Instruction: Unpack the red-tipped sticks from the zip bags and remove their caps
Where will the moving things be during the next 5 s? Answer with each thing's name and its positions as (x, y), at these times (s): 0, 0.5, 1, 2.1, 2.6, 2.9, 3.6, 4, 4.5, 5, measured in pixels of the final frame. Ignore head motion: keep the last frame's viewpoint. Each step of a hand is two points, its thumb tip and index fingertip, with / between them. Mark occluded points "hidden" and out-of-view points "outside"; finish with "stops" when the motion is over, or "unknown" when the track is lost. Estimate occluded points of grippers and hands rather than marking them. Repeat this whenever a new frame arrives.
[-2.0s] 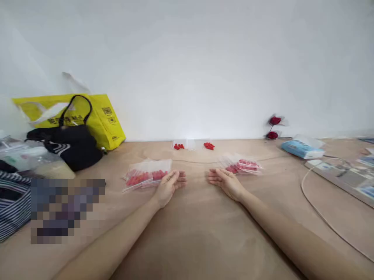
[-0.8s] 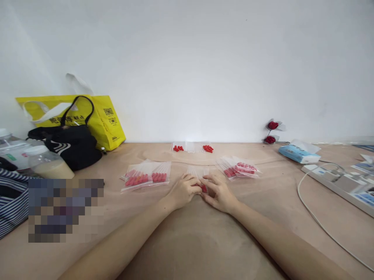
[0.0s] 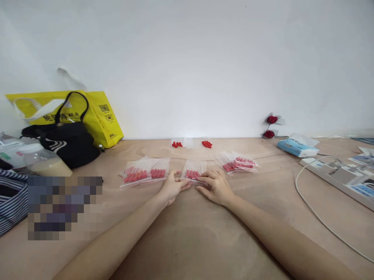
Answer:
clear zip bag: (193, 172) (194, 172) (195, 171) (199, 171) (198, 171) (197, 171) (192, 179) (192, 184) stops
left hand: (189, 179)/(182, 172) (192, 178)/(185, 173) (192, 182)/(199, 181) (194, 183)/(194, 186) (195, 186)/(194, 185) (194, 185)/(194, 189) (192, 184)/(192, 178) (196, 191)/(198, 180) (195, 190)/(198, 179) (193, 190)/(197, 178)
right hand: (198, 188)/(195, 181) (195, 183)/(192, 183) (199, 179)/(198, 182) (198, 184)/(198, 186) (200, 179)/(198, 181) (199, 181)/(197, 183) (206, 181)/(209, 183) (206, 185)/(206, 184) (202, 186)/(206, 182) (200, 193)/(199, 175)

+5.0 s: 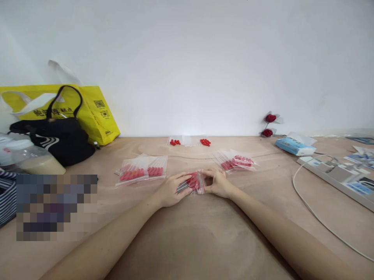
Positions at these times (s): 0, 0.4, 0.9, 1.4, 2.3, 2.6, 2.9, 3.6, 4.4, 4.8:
bunch of red-tipped sticks: hidden hidden hidden (194, 184) (205, 180) (225, 163) (219, 161) (209, 169) stops
left hand: (191, 189)/(194, 177) (186, 193)/(190, 183) (183, 193)/(188, 183) (183, 194)/(188, 183) (182, 193)/(186, 183) stops
right hand: (198, 192)/(197, 174) (199, 187)/(197, 182) (192, 194)/(193, 183) (193, 196)/(193, 187) (205, 179)/(209, 175) (223, 161)/(227, 162) (215, 161)/(215, 162) (208, 171)/(207, 167) (197, 190)/(192, 183) (193, 191)/(189, 185)

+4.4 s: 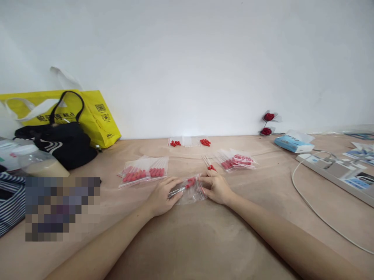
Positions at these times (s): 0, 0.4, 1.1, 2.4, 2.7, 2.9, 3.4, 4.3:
bunch of red-tipped sticks: (189, 184) (191, 184) (197, 185) (232, 152) (222, 162) (220, 165) (220, 165) (219, 168)
left hand: (182, 192)/(186, 183) (182, 193)/(186, 182) (182, 195)/(185, 180) (182, 191)/(185, 180) (189, 192)/(194, 181) (197, 203)/(199, 187) (197, 191)/(198, 176) (186, 187)/(185, 180)
right hand: (198, 189)/(194, 183) (194, 191)/(191, 185) (196, 194)/(197, 189) (227, 153)/(230, 151) (220, 163)/(219, 163) (217, 166)/(218, 167) (218, 165)/(219, 167) (202, 187)/(202, 185)

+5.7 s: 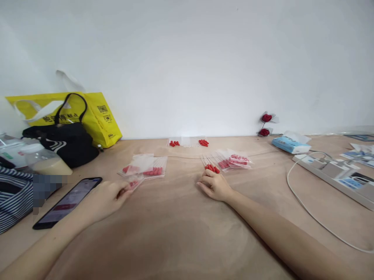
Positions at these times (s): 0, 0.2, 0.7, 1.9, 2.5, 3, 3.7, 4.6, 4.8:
clear zip bag: (130, 184) (146, 195) (180, 187) (178, 188) (177, 185) (181, 186) (181, 188) (178, 187) (178, 186)
left hand: (132, 190)/(125, 199) (157, 191)/(147, 203) (196, 186)/(191, 191) (193, 187)/(190, 192) (189, 187)/(189, 193) (186, 182)/(184, 190) (184, 195)/(186, 179) (181, 193)/(185, 181) (180, 191)/(184, 181)
right hand: (199, 184)/(200, 185) (199, 186)/(199, 186) (200, 187)/(194, 183) (195, 185)/(198, 189) (197, 186)/(198, 190) (196, 187)/(198, 191) (193, 191)/(190, 189) (190, 196)/(188, 189) (190, 199)/(186, 190)

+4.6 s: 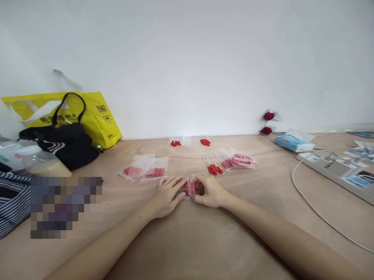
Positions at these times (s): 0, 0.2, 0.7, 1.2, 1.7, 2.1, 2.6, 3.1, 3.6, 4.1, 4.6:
bunch of red-tipped sticks: hidden hidden hidden (195, 186) (199, 184) (204, 183) (227, 169) (207, 162) (207, 164) (207, 167) (207, 167)
left hand: (184, 193)/(188, 181) (183, 192)/(187, 181) (184, 192)/(187, 180) (184, 193)/(187, 180) (184, 193)/(188, 181) (184, 193)/(188, 180) (183, 193)/(187, 180) (183, 193)/(187, 181) (184, 193)/(188, 180) (180, 174)/(184, 165) (183, 153)/(179, 147)
right hand: (194, 197)/(192, 189) (193, 200)/(189, 191) (191, 197)/(187, 188) (195, 197)/(192, 191) (198, 194)/(197, 186) (204, 189)/(203, 181) (227, 173)/(227, 168) (207, 164)/(204, 161) (203, 171)/(202, 171) (199, 187)/(197, 187) (196, 190)/(197, 189)

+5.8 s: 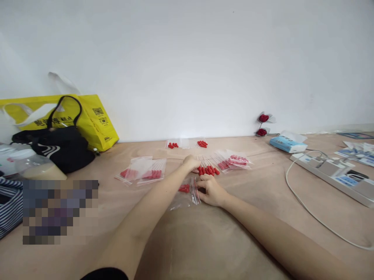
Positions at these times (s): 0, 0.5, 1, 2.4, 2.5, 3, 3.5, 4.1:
red-tipped stick: (186, 168) (186, 168) (180, 158) (200, 170) stops
bunch of red-tipped sticks: (184, 188) (184, 188) (184, 188) (184, 188) (184, 188) (191, 191) (201, 179) (220, 164)
left hand: (203, 163)/(200, 163) (179, 180)/(181, 176) (185, 159)/(183, 156) (177, 194)/(182, 183) stops
right hand: (193, 193)/(194, 192) (194, 192)/(196, 193) (194, 192)/(194, 193) (189, 196)/(190, 192) (187, 196)/(189, 191) (193, 198)/(197, 193) (202, 185)/(204, 181) (219, 164)/(216, 164)

